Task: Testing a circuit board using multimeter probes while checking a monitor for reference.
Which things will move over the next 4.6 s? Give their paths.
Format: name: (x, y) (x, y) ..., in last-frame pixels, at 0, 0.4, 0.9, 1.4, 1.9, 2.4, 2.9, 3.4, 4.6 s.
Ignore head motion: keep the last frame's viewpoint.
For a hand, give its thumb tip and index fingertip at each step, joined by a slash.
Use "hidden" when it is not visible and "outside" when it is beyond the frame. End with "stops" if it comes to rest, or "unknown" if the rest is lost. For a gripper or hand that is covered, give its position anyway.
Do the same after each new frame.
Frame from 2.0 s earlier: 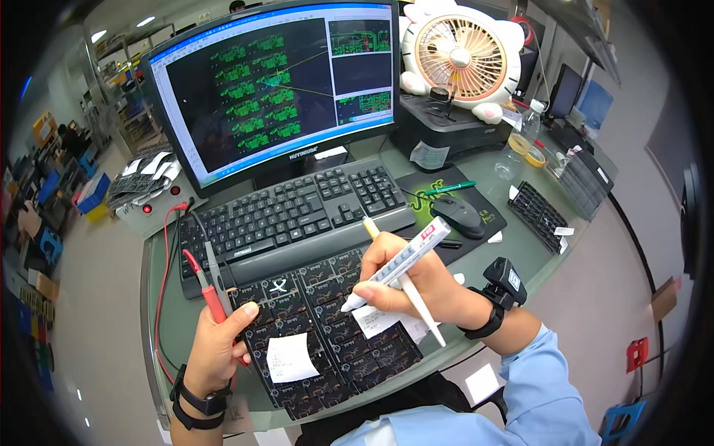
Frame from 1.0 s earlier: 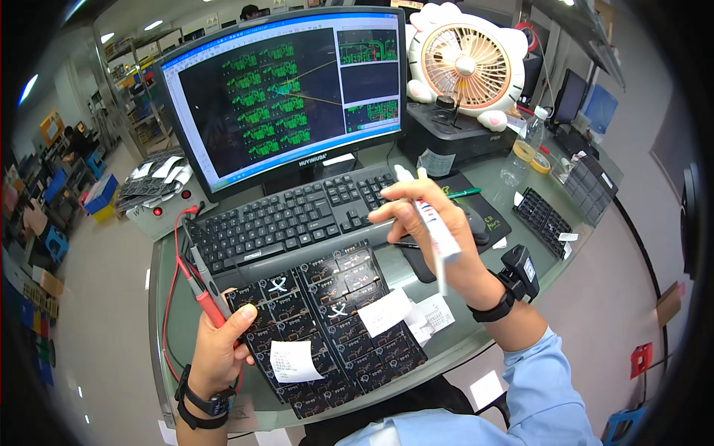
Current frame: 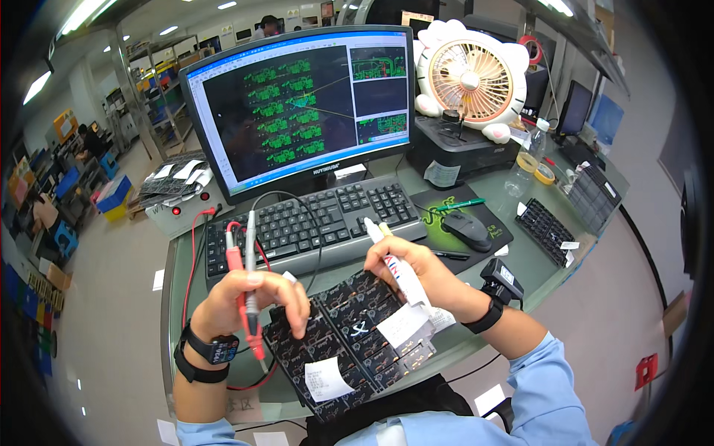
white paint marker: (398, 268) (420, 234) (362, 281) (410, 215) (410, 251) (397, 280) stops
white craft knife with yellow tip: (411, 279) (430, 252) (392, 291) (441, 230) (420, 262) (429, 333) (416, 362) (406, 376) (432, 283)
red multimeter probe: (244, 303) (269, 339) (279, 343) (270, 337) (177, 303) (242, 339) (255, 343) (260, 348) (207, 328)
gray multimeter probe: (251, 279) (280, 314) (290, 320) (276, 310) (170, 277) (249, 314) (264, 319) (271, 321) (204, 302)
black circuit panel with white X marks: (347, 343) (358, 341) (361, 347) (354, 342) (306, 326) (326, 352) (327, 351) (331, 353) (349, 326)
left hand: (255, 273)/(295, 327) (298, 335)/(311, 362) (304, 342)/(319, 368) (298, 333)/(315, 361) (170, 276)/(201, 334) (266, 341)/(272, 370) (281, 343)/(281, 372) (288, 346)/(285, 374) (234, 330)/(266, 356)
right hand: (375, 276)/(371, 269) (388, 238)/(381, 218) (345, 298)/(349, 290) (398, 201)/(395, 212) (401, 258)/(415, 254) (390, 343)/(359, 339) (367, 371)/(365, 358) (362, 376)/(369, 366) (370, 289)/(380, 291)

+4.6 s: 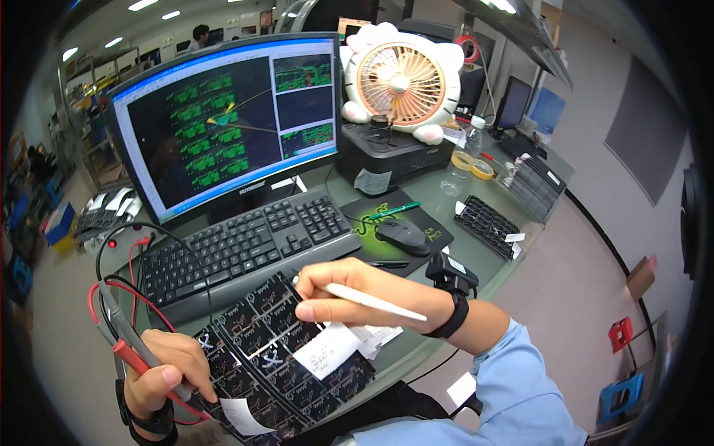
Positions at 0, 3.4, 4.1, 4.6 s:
white craft knife with yellow tip: (366, 299) (329, 265) (340, 268) (378, 203)
red multimeter probe: (147, 372) (204, 354) (214, 336) (241, 355)
gray multimeter probe: (139, 346) (193, 326) (197, 318) (223, 334)
black circuit panel with white X marks: (279, 359) (381, 174) stops
black circuit panel with white label: (317, 351) (317, 351) (304, 364) (307, 367)
left hand: (171, 373)/(210, 393) (207, 333)/(253, 356) (245, 337)/(255, 332) (274, 359)/(284, 358)
right hand: (299, 315)/(312, 314) (553, 96)/(520, 71) (363, 260)/(360, 256) (353, 205)/(352, 208)

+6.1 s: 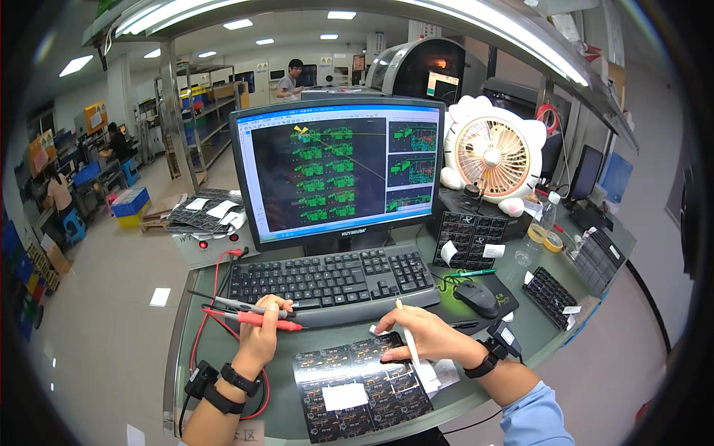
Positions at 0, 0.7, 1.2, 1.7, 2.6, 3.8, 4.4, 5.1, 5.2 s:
white craft knife with yellow tip: (409, 339) (412, 331) (418, 329) (422, 329) (353, 349) (425, 350) (423, 354) (420, 361) (420, 361)
red multimeter probe: (268, 321) (255, 320) (248, 319) (261, 329) (289, 366) stops
gray multimeter probe: (251, 308) (239, 307) (243, 306) (254, 312) (280, 342) (403, 340) (399, 344) stops
black circuit panel with white label: (360, 385) (362, 385) (362, 386) (362, 385) (363, 400) stops
left hand: (272, 303)/(286, 312) (254, 299)/(280, 310) (243, 292)/(277, 316) (263, 308)/(294, 336) (308, 365)/(322, 375) (301, 353)/(314, 381) (316, 370)/(303, 368) stops
right hand: (384, 359)/(384, 331) (388, 343)/(386, 326) (397, 349)/(395, 326) (401, 341)/(401, 324) (312, 345)/(315, 329) (383, 359)/(386, 351) (380, 361)/(383, 347) (376, 364)/(377, 355) (375, 365)/(377, 356)

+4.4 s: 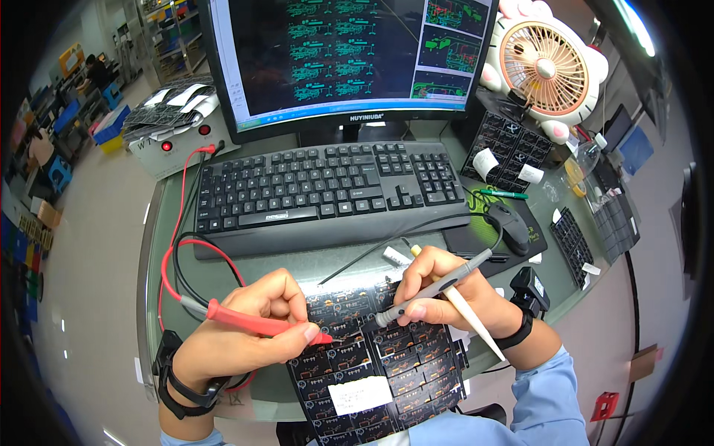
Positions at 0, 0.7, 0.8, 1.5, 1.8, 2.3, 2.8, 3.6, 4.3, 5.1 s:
white craft knife with yellow tip: (460, 304) (455, 312) (454, 311) (447, 311) (453, 305) (453, 306) (453, 304) (453, 306) (458, 306) (437, 402)
red multimeter probe: (268, 327) (272, 326) (273, 325) (265, 323) (265, 318) (266, 322) (266, 324) (267, 328) (265, 327) (235, 239)
gray multimeter probe: (433, 290) (429, 291) (431, 289) (421, 290) (430, 286) (428, 285) (430, 285) (429, 286) (433, 285) (216, 213)
left hand: (314, 328)/(295, 321) (316, 325)/(296, 315) (315, 330)/(296, 320) (309, 327)/(295, 318) (307, 323)/(290, 312) (313, 326)/(296, 313) (313, 328)/(298, 315) (319, 332)/(298, 317) (315, 329)/(302, 312) (244, 219)/(269, 237)
right hand: (405, 314)/(410, 292) (399, 318)/(400, 301) (398, 319)/(399, 302) (397, 314)/(398, 301) (400, 311)/(404, 297) (396, 309)/(404, 294) (398, 308)/(405, 293) (396, 310)/(405, 295) (402, 302)/(409, 290) (411, 424)/(393, 377)

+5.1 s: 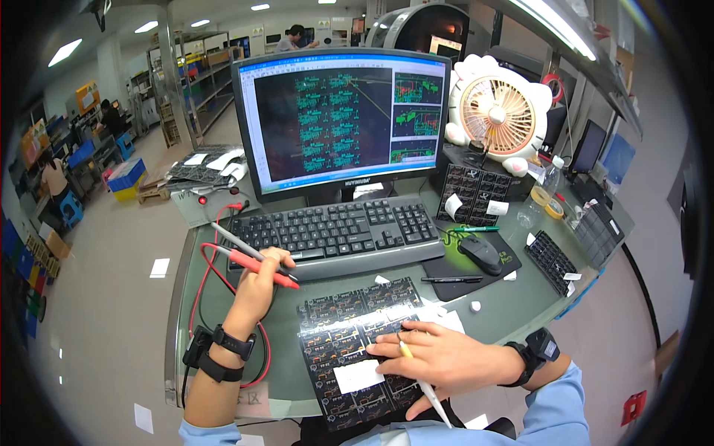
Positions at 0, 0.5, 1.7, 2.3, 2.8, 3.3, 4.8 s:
white craft knife with yellow tip: (425, 386) (496, 309) (437, 312) (435, 312) (436, 311) (436, 311) (438, 305)
red multimeter probe: (263, 270) (251, 287) (263, 319) (269, 326) hidden hidden (257, 336)
gray multimeter probe: (250, 250) (242, 262) (275, 290) (287, 302) hidden hidden (267, 302)
black circuit panel with white label: (366, 355) (389, 239) (363, 343) (363, 336) (363, 343) (363, 343) (361, 333)
left hand: (271, 254)/(288, 270) (258, 268)/(304, 279) (297, 328)/(325, 356) (301, 342)/(320, 363) unknown
right hand: (407, 410)/(386, 365) (450, 279)/(437, 257) (405, 322)/(405, 308) (404, 327)/(409, 310) (406, 324)/(406, 309) (406, 325)/(406, 309) (409, 312)/(406, 300)

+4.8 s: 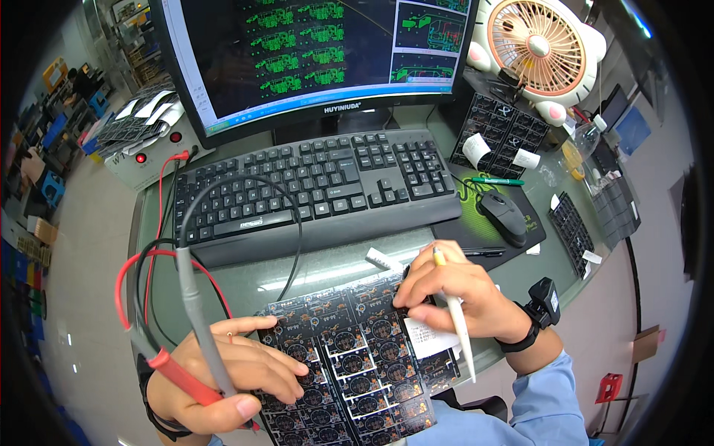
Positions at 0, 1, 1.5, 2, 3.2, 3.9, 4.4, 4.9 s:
white craft knife with yellow tip: (456, 312) (442, 347) (441, 350) (439, 350) (448, 375) (449, 371) (449, 348) (441, 346)
red multimeter probe: (197, 388) (257, 407) (260, 406) (260, 407) (258, 406) (215, 388) (239, 416) (243, 415)
gray multimeter probe: (203, 331) (304, 366) (307, 366) (308, 366) (304, 366) (240, 338) (286, 388) (300, 388)
black circuit panel with white label: (344, 363) (342, 349) stops
left hand: (256, 403)/(293, 403) (304, 428)/(313, 428) (302, 422)/(307, 426) (303, 423)/(305, 427) (303, 423)/(308, 426) (269, 414)/(306, 421) outside/(311, 444) (292, 445)/(312, 442)
right hand: (414, 318)/(410, 300) (373, 366)/(385, 345) (373, 364)/(385, 347) (371, 365)/(383, 348) (377, 389)/(374, 370) (375, 377)/(381, 362) (376, 365)/(391, 349) (370, 361)/(393, 349)

